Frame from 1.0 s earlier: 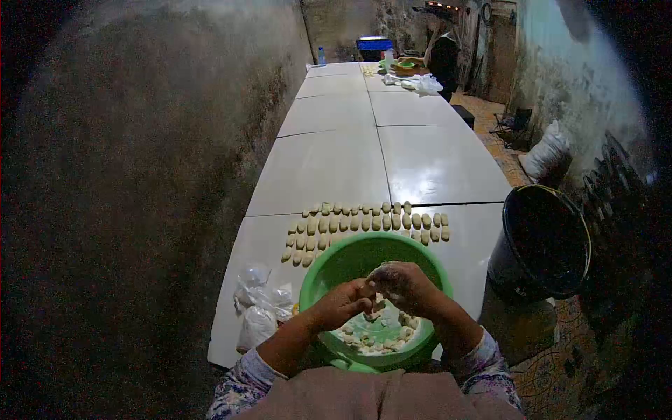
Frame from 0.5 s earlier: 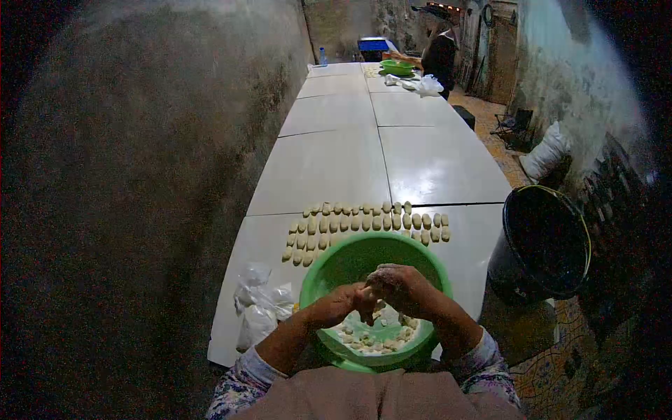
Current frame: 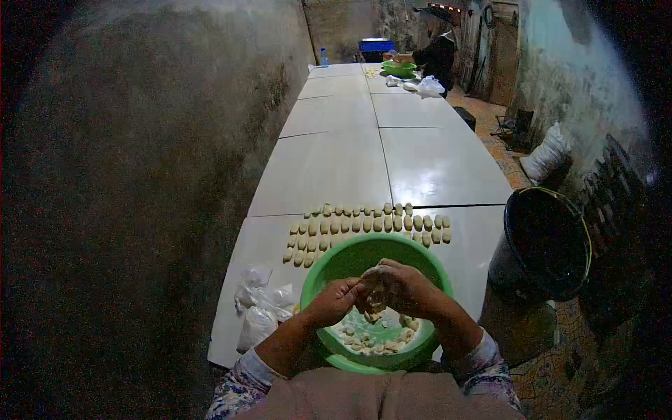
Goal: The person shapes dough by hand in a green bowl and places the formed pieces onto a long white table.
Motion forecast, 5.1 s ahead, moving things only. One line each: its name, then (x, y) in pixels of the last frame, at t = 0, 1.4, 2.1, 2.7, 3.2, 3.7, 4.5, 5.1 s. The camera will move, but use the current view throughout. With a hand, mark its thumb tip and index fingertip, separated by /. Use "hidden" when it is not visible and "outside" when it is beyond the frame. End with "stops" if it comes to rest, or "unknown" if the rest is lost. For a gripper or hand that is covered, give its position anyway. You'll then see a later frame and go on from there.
green plastic bowl: (377, 303) (377, 303) (377, 303) (377, 303) (375, 304) (345, 309) (354, 315) (356, 313)
oblong shaped dough piece: (368, 280) (367, 281) (367, 283) (374, 293) (429, 212) (436, 239) (418, 208) (412, 211)
left hand: (365, 284)/(374, 291) (361, 278)/(367, 280) (365, 284)/(369, 286) (370, 293)/(369, 292) (319, 300)/(320, 278) (283, 306)/(294, 286) (294, 305)/(305, 293) (296, 303)/(305, 292)
right hand: (372, 291)/(369, 278) (377, 288)/(374, 277) (377, 293)/(370, 285) (378, 297)/(380, 291) (432, 209)/(432, 213) (434, 242)/(435, 240) (420, 205)/(422, 204) (395, 199)/(397, 195)

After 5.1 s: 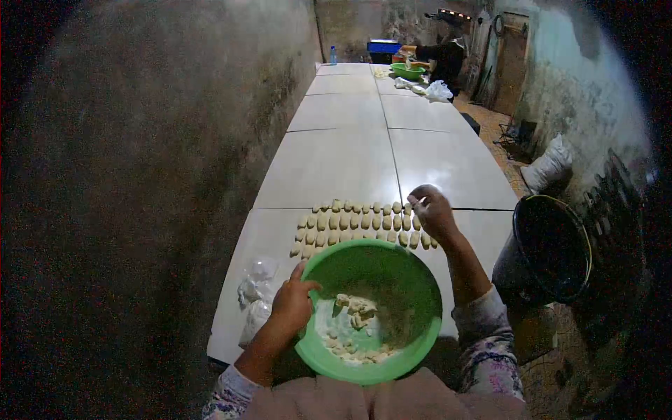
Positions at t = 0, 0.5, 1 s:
green plastic bowl: (369, 310) (387, 319) (388, 317)
left hand: (307, 298)/(316, 287) (331, 301)/(341, 287) (370, 301)/(372, 285)
right hand: (411, 197)/(414, 193) (376, 319)/(367, 310) (393, 306)/(383, 290)

